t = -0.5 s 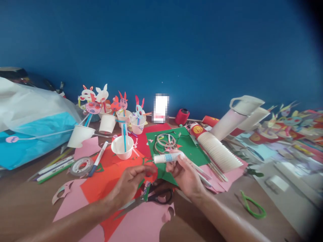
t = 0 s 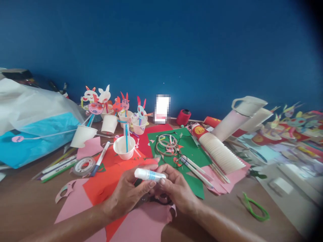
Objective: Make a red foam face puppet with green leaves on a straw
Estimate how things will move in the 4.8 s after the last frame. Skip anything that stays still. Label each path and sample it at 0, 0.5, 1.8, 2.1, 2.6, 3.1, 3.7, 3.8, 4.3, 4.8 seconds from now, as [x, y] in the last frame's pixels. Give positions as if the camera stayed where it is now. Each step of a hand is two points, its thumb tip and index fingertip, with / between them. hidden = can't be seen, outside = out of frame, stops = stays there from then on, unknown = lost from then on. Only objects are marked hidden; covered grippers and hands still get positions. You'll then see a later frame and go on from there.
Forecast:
white glue stick: [150, 175] [148, 173] [149, 172] [149, 171] [149, 168] [150, 167] [149, 171] [149, 170] [142, 168] [146, 184]
red foam face cutout: [150, 166] [147, 164] [149, 163] [149, 162] [149, 161] [148, 159] [148, 161] [148, 162] [147, 166] [150, 178]
green foam strip: [147, 202] [146, 215] stops
left hand: [154, 181]/[156, 167] [149, 179]/[153, 167] [152, 176]/[156, 168] [151, 175]/[155, 167] [151, 172]/[155, 161] [151, 169]/[154, 160] [152, 177]/[155, 165] [151, 175]/[156, 169] [144, 171]/[149, 174] [149, 191]/[150, 193]
right hand: [162, 178]/[159, 177] [162, 173]/[158, 183] [163, 168]/[160, 185] [163, 167]/[158, 182] [164, 172]/[159, 176] [162, 174]/[160, 172] [163, 173]/[159, 180] [166, 170]/[159, 182] [169, 162]/[163, 160] [161, 161]/[158, 154]

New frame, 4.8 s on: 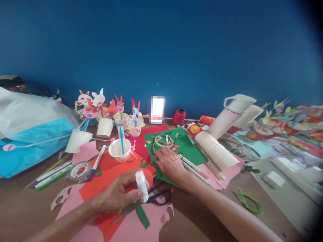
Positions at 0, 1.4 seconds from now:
white glue stick: [142, 186] [142, 197]
red foam face cutout: [145, 179] [145, 193]
clear glue stick cap: [153, 158] [147, 178]
left hand: [144, 193]/[145, 194] [145, 199]/[145, 204]
right hand: [157, 162]/[154, 156] [151, 183]/[142, 179]

